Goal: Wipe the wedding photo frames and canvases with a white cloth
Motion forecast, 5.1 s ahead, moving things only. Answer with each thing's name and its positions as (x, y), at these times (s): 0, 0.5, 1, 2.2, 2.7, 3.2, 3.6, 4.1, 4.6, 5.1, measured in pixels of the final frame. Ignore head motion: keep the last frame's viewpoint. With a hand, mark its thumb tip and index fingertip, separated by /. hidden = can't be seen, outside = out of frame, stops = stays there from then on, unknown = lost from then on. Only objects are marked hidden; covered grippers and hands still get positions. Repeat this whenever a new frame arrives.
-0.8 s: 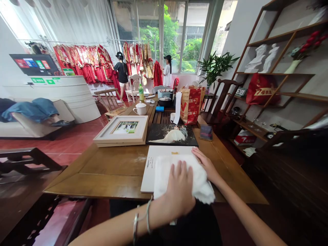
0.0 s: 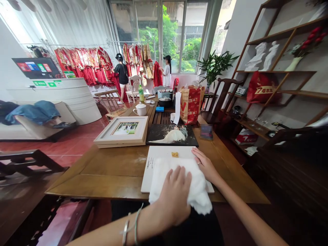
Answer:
white cloth: (179, 183) (164, 154) (157, 190) (157, 155) (173, 182) (180, 182) (179, 162) (189, 199) (179, 161) (194, 195)
left hand: (189, 204)/(191, 175) (171, 162)/(173, 147) (155, 209)/(173, 177) (163, 161)/(166, 152) (181, 202)/(187, 170) (193, 202)/(195, 173) (190, 175)/(191, 156) (205, 224)/(203, 185) (193, 173)/(189, 152) (210, 216)/(203, 179)

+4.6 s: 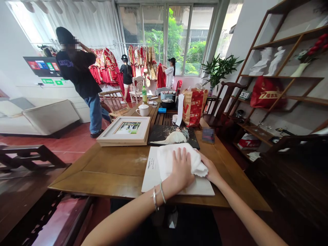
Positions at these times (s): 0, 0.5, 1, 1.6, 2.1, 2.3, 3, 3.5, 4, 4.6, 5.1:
white cloth: (180, 163) (195, 197) (190, 186) (180, 160) (187, 191) (178, 162) (178, 169) (174, 183) (175, 159) (156, 181) (155, 156)
left hand: (193, 175)/(190, 154) (210, 220)/(204, 182) (204, 204)/(200, 173) (191, 172)/(191, 154) (201, 213)/(199, 179) (189, 175)/(188, 156) (189, 182)/(189, 162) (182, 208)/(193, 179) (182, 169)/(186, 154) (155, 200)/(170, 172) (160, 163)/(165, 152)

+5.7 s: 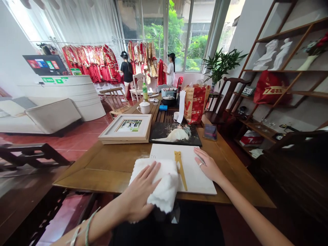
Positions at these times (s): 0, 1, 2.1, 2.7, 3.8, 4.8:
white cloth: (154, 183) (156, 180) (169, 155) (178, 191) (200, 200) (185, 184)
left hand: (154, 200)/(167, 178) (160, 196)/(170, 173) (177, 164)/(180, 151) (188, 217)/(196, 181) (218, 234)/(213, 189) (202, 205)/(195, 172)

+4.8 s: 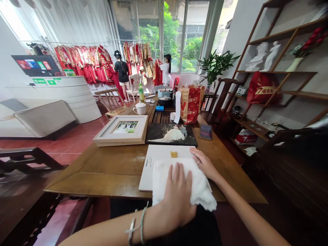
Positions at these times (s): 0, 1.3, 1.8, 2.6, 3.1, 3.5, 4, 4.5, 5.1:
white cloth: (181, 184) (182, 178) (171, 162) (168, 162) (173, 194) (168, 158) (165, 191) (158, 151) (152, 181)
left hand: (198, 204)/(191, 172) (198, 197)/(192, 167) (182, 175)/(181, 154) (179, 172)/(181, 155) (184, 213)/(190, 181) (178, 167)/(180, 152) (166, 211)/(183, 180) (166, 160)/(168, 149) (149, 198)/(166, 172)

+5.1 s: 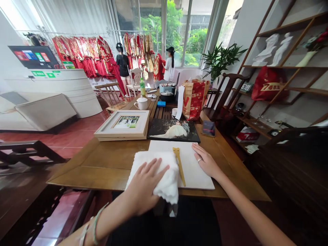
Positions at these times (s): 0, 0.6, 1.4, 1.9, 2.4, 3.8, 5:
white cloth: (154, 176) (150, 164) (153, 151) (151, 172) (176, 154) (181, 158) (182, 163)
left hand: (151, 193)/(168, 167) (149, 180)/(162, 160) (155, 160)/(162, 150) (147, 187)/(163, 168) (184, 167)/(187, 149) (190, 170)/(194, 153) (192, 174)/(192, 154)

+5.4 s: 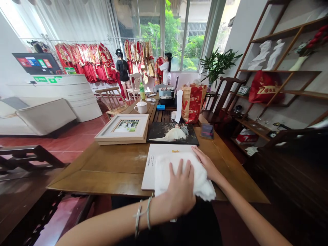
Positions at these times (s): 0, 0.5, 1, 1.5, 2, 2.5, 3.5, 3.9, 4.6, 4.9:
white cloth: (182, 178) (179, 178) (171, 154) (156, 191) (155, 153) (152, 182) (181, 171) (176, 158) (171, 156) (159, 158)
left hand: (195, 193)/(194, 166) (190, 196)/(192, 169) (178, 164)/(180, 148) (159, 211)/(170, 177) (157, 163)/(166, 149) (146, 201)/(168, 173) (190, 188)/(192, 164) (184, 171)/(188, 153) (178, 166)/(182, 152) (164, 170)/(170, 155)

